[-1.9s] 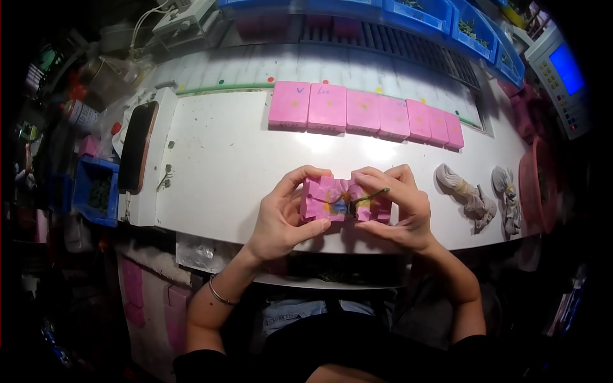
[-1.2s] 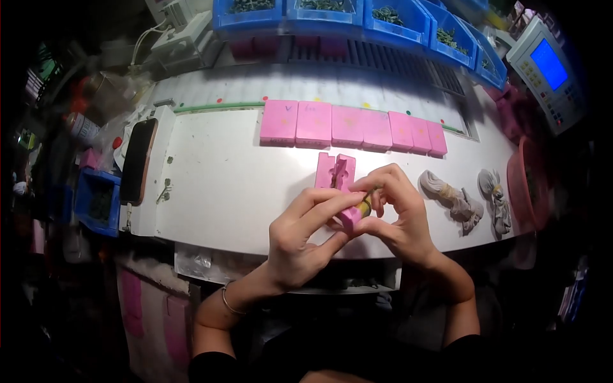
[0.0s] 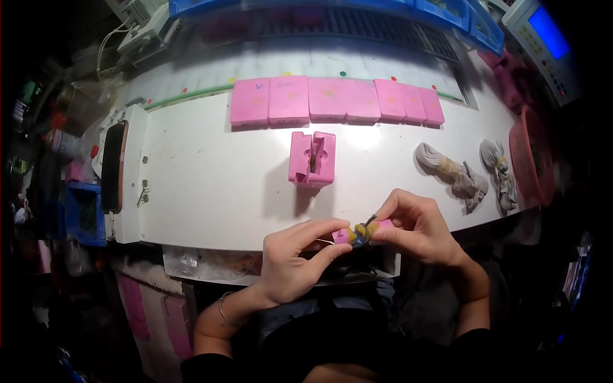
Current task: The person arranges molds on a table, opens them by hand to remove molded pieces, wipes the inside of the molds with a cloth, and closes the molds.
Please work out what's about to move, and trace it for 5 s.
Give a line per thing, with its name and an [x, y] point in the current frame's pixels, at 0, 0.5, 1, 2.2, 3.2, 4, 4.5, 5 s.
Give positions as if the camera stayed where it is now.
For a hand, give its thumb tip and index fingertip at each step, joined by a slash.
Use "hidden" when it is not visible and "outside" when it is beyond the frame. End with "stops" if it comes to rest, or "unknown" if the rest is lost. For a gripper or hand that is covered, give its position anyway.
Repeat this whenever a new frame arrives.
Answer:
green wax ring: [362, 234] [337, 217] [360, 217] [349, 225] [349, 225] [381, 50] hidden hidden
pink and yellow mold insert: [379, 229] [393, 180] [394, 178] [394, 178] [394, 178] [394, 178] [394, 178] [369, 212]
pink, yellow and blue mold insert: [346, 236] [322, 218] [341, 221] [313, 236] [319, 235] [305, 231] [301, 221] [341, 212]
left hand: [345, 246]/[347, 223] [323, 232]/[325, 204] [342, 231]/[346, 205] [353, 237]/[344, 213] [357, 242]/[360, 211] [337, 216]/[331, 193] [308, 230]/[313, 204] [333, 215]/[343, 202]
right hand: [375, 232]/[376, 222] [394, 188]/[399, 180] [359, 229]/[349, 204] [368, 229]/[373, 215] [375, 235]/[390, 266] [391, 39]/[391, 52] [404, 152]/[399, 135] [381, 215]/[379, 201]

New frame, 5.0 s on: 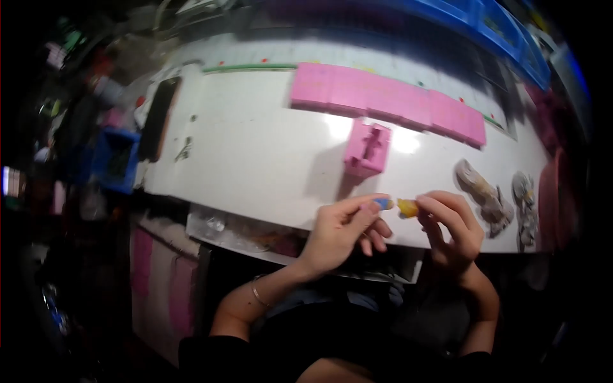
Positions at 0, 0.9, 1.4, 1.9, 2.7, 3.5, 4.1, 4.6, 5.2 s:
pink rubber mold: [368, 146] [368, 146] [368, 146] [368, 146] [368, 146] [370, 148] [375, 150] [389, 164] [392, 186]
pink and yellow mold insert: [410, 208] [396, 205] [397, 201] [406, 206] [478, 163] [462, 153] [450, 146] hidden hidden
pink, yellow and blue mold insert: [382, 205] [383, 222] [385, 221] [393, 223] [467, 172] [455, 164] [446, 158] hidden hidden
left hand: [375, 204]/[385, 197] [373, 201]/[389, 229] [376, 201]/[384, 232] [387, 199]/[408, 206] [414, 206]/[422, 196] [366, 165]/[362, 131] [369, 156]/[360, 124] [383, 157]/[381, 139] [393, 209]/[402, 165]
right hand: [420, 214]/[422, 198] [402, 215]/[398, 194] [405, 213]/[403, 200] [413, 222]/[420, 191] [465, 184]/[481, 159] [463, 189]/[469, 162] [440, 170]/[450, 142] [428, 196]/[435, 168] [405, 133]/[395, 133]

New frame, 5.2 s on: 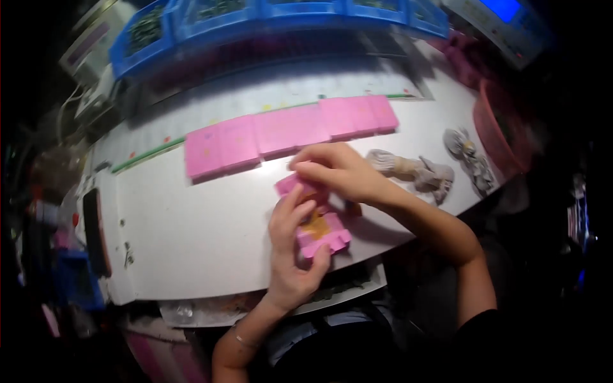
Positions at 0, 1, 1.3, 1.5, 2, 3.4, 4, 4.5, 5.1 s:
pink and yellow mold insert: hidden hidden hidden hidden hidden hidden [353, 187] [363, 228] [336, 225]
pink, yellow and blue mold insert: hidden hidden hidden hidden hidden hidden [352, 206] [367, 263] [337, 252]
tied white cloth bundle: [412, 170] [338, 188] [336, 195] [338, 203] [341, 201] [364, 188] [416, 175] stops
left hand: [322, 239]/[311, 198] [328, 246]/[283, 166] [328, 250]/[292, 171] [329, 252]/[298, 175] [329, 251]/[301, 178] [324, 244]/[304, 178] [326, 239]/[320, 185] [349, 249]/[340, 205] [354, 254]/[329, 210]
right hand: [299, 167]/[293, 168] [346, 207]/[320, 194] [348, 215]/[316, 203] [345, 225]/[315, 220] [345, 224]/[312, 216] [370, 208]/[344, 197] [352, 221]/[347, 181] [352, 280]/[369, 211] [342, 266]/[337, 214]

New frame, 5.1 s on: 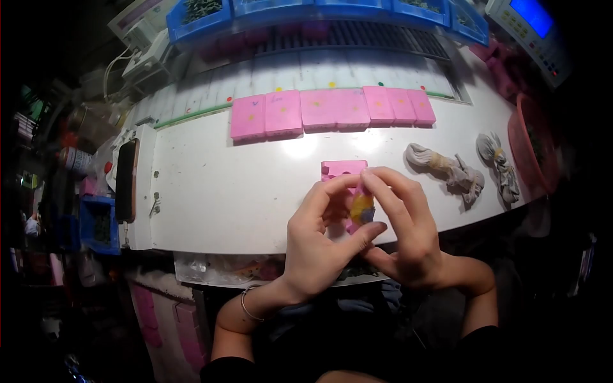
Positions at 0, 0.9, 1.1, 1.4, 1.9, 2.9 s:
pink rubber mold: [342, 182] [354, 215] [337, 215] [335, 215] [335, 211] [303, 198]
pink and yellow mold insert: [365, 191] [331, 190] [351, 197] [341, 199] hidden hidden
pink, yellow and blue mold insert: [362, 218] [336, 218] [352, 218] [343, 219] hidden hidden
left hand: [377, 223]/[361, 177] [345, 234]/[344, 186] [336, 241]/[332, 184] [337, 241]/[331, 180] [353, 223]/[330, 180] [259, 182]/[318, 189]
right hand: [364, 237]/[368, 176] [339, 242]/[357, 143] [359, 234]/[363, 159] [351, 236]/[347, 170] [343, 224]/[337, 174] [314, 202]/[301, 166]

